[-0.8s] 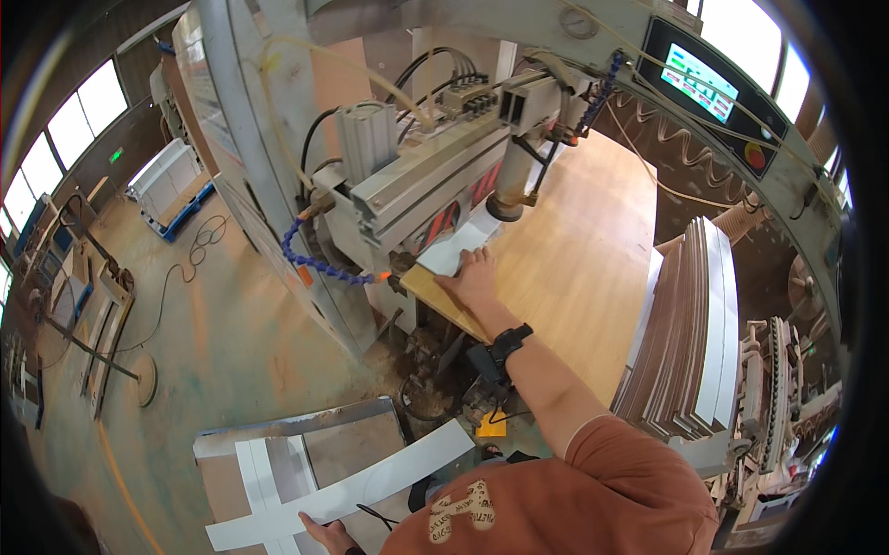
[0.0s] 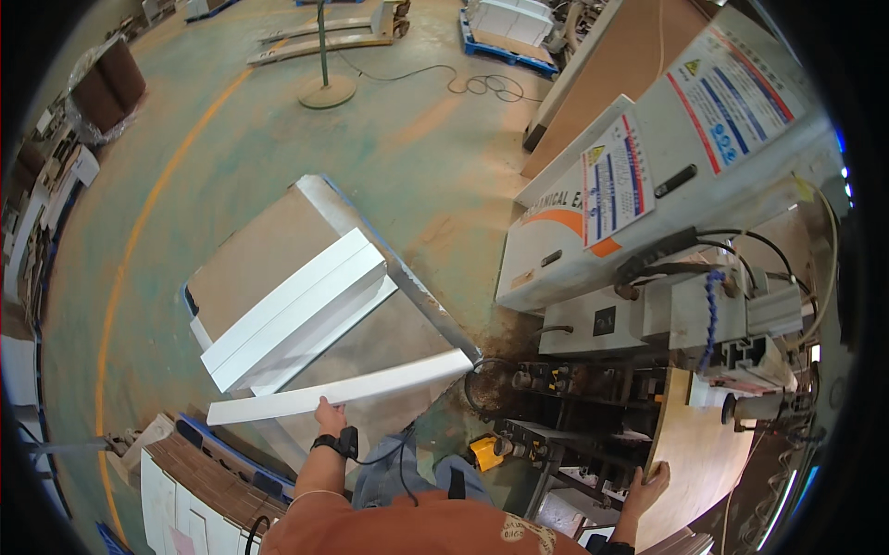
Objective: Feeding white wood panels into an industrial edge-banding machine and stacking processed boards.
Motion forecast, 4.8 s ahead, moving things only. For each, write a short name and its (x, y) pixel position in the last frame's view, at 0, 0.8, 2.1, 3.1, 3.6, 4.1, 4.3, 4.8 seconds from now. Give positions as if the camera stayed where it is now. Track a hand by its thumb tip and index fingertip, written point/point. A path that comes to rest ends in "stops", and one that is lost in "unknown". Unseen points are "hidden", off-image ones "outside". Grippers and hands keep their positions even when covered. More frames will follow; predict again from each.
long white wood panel: (340, 393) (312, 340) hidden hidden (451, 364) stops
long white wood panel: (706, 394) (706, 394) (706, 394) (706, 394) (718, 391) (489, 406) (460, 422) (408, 395)
long white wood panel: hidden hidden (637, 531) (689, 531) (709, 488) (712, 406) (709, 394) (700, 379)
left hand: (319, 395)/(325, 394) (300, 354)/(301, 353) (615, 372)/(616, 375) (684, 401)/(681, 389) (663, 407)/(663, 400) (443, 392)/(431, 354) (394, 396)/(375, 366) (373, 374)/(366, 356)
right hand: (643, 472)/(665, 464) (658, 477)/(676, 471) (579, 518)/(586, 539) outside (673, 523)/(681, 516) (685, 404)/(698, 407) (683, 391)/(688, 393) (679, 396)/(686, 403)

